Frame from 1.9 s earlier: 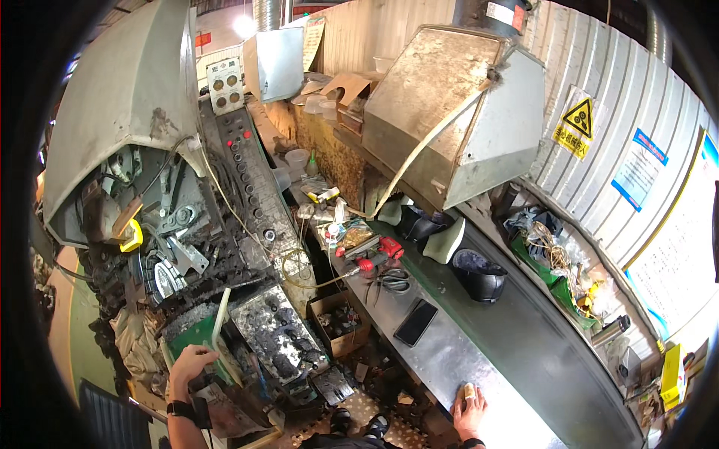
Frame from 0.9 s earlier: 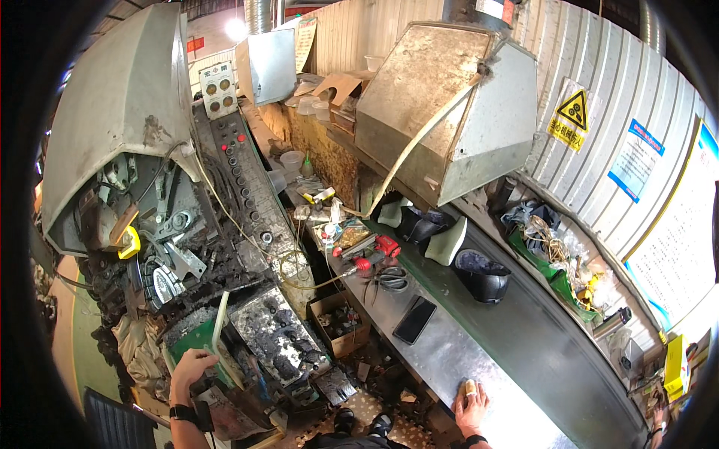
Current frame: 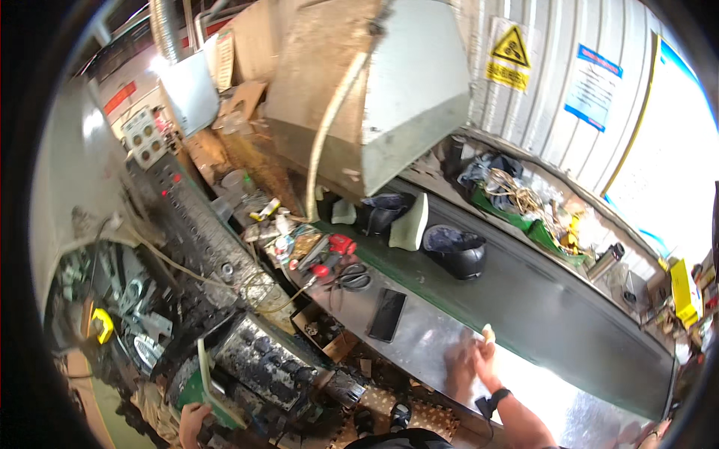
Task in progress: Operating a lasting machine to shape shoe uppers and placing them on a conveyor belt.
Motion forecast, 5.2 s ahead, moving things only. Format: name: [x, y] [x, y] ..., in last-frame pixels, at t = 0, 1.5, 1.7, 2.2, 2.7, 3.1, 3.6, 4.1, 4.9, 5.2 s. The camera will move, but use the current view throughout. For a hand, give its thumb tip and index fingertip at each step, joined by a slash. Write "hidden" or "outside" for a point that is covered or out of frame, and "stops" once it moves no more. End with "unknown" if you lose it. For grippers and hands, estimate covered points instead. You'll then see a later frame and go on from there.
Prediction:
black leather shoe upper: [455, 251] [498, 369] [507, 369] [501, 387] [467, 367] [458, 378] [442, 375] [224, 423] [126, 382] [128, 374]
pale green shoe last: [410, 224] [447, 254] [466, 293] [479, 363] [464, 396] [458, 403] [449, 411] outside [135, 408] [137, 399]
left hand: [207, 407]/[208, 414] [409, 280]/[430, 256] [420, 322]/[442, 308] [464, 359]/[464, 363] [457, 326]/[452, 322] [455, 347]/[438, 337] [442, 344]/[425, 341] [218, 355]/[221, 355] [148, 387]/[160, 386] [151, 382]/[164, 381]
right hand: [473, 345]/[483, 333] [504, 422]/[503, 414] [516, 415]/[508, 405] [501, 429]/[512, 416] [430, 419]/[470, 405] [439, 430]/[471, 408] [440, 431]/[464, 403] [284, 403]/[286, 378] [172, 370]/[174, 366] [175, 366]/[177, 363]

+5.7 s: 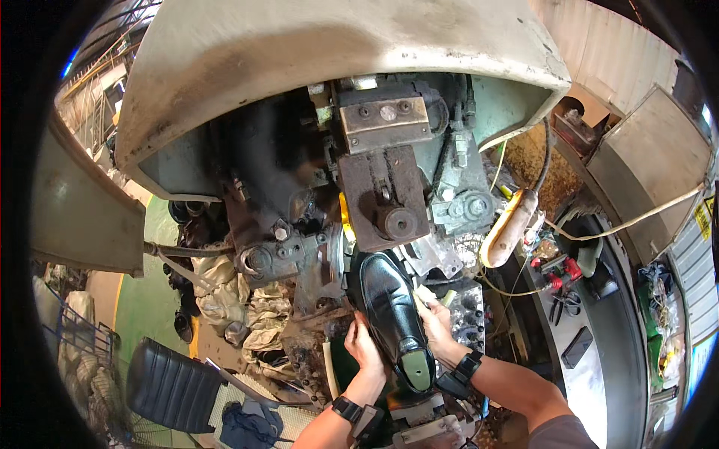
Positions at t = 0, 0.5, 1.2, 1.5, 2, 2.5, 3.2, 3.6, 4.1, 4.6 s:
left hand: [356, 313]/[371, 311] [296, 358]/[300, 356] [329, 373]/[327, 362] [461, 397]/[467, 383] [503, 401]/[495, 398] [471, 387]/[467, 385] [497, 363]/[494, 362] [507, 362]/[504, 360] [518, 335]/[513, 328] [397, 345]/[345, 335]
right hand: [414, 297]/[411, 292] [476, 308]/[482, 300] [499, 354]/[503, 343] [551, 394]/[559, 381] [574, 424]/[574, 425] [572, 423]/[573, 424] [574, 424]/[573, 426] [573, 424]/[573, 426] [574, 423]/[570, 426] [573, 432]/[571, 435]

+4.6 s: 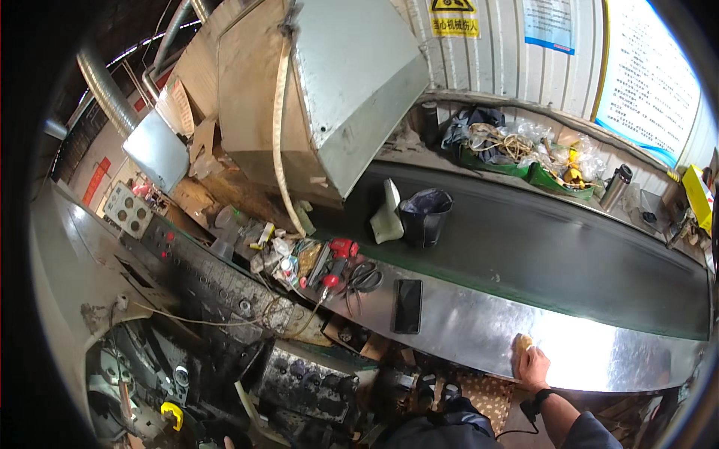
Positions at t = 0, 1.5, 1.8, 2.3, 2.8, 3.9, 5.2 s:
black leather shoe upper: hidden [505, 367] [641, 359] [668, 356] stops
pale green shoe last: hidden [483, 377] [640, 355] hidden hidden hidden hidden
black leather shoe upper: [425, 217] [425, 217] [425, 217] [425, 217] [480, 233] [556, 345] [495, 362]
pale green shoe last: [386, 216] [386, 216] [386, 216] [386, 216] [386, 216] [486, 308] hidden
left hand: [227, 438]/[200, 448] [396, 377]/[407, 376] [395, 369]/[398, 368] [356, 382]/[357, 381] [358, 349]/[359, 348] [462, 352]/[483, 337] [497, 322]/[475, 312]
right hand: [524, 353]/[526, 357] [542, 363]/[547, 348] [634, 382]/[652, 379] [476, 272]/[491, 266] [502, 242]/[515, 234] [573, 389]/[562, 380] [487, 412]/[513, 379]

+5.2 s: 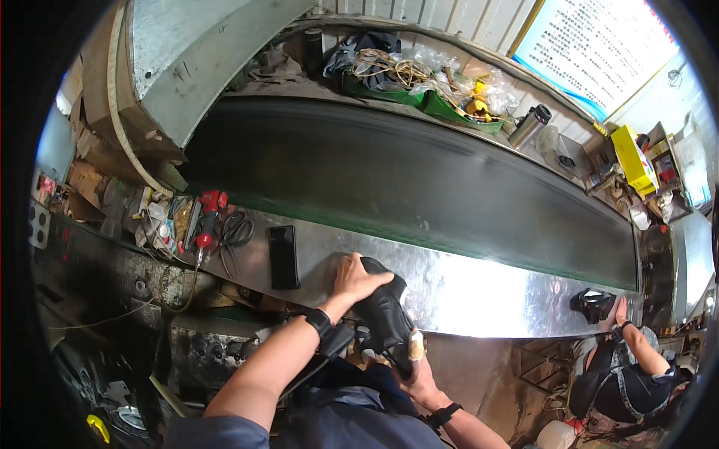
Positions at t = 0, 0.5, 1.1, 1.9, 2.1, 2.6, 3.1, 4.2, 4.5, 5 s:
black leather shoe upper: [385, 314] [353, 322] outside [148, 444] [144, 435] [149, 428] [147, 430] [142, 426] [141, 424] [138, 420]
pale green shoe last: hidden [381, 368] outside outside outside [182, 448] outside [176, 441] [162, 433] [159, 430]
left hand: [383, 266]/[357, 255] [340, 266]/[328, 269] [144, 427]/[149, 418] [156, 445]/[159, 435] [154, 435]/[154, 424] [162, 430]/[164, 428] [157, 432]/[159, 424] outside [163, 430]/[149, 443] [164, 427]/[148, 440]
right hand: [392, 367]/[412, 330] [385, 376]/[397, 327] [206, 412]/[202, 400] [153, 423]/[150, 419] [152, 414]/[149, 409] [152, 403]/[151, 399] [147, 405]/[150, 402] [176, 378]/[174, 365] [187, 389]/[180, 378] [184, 393]/[177, 382]

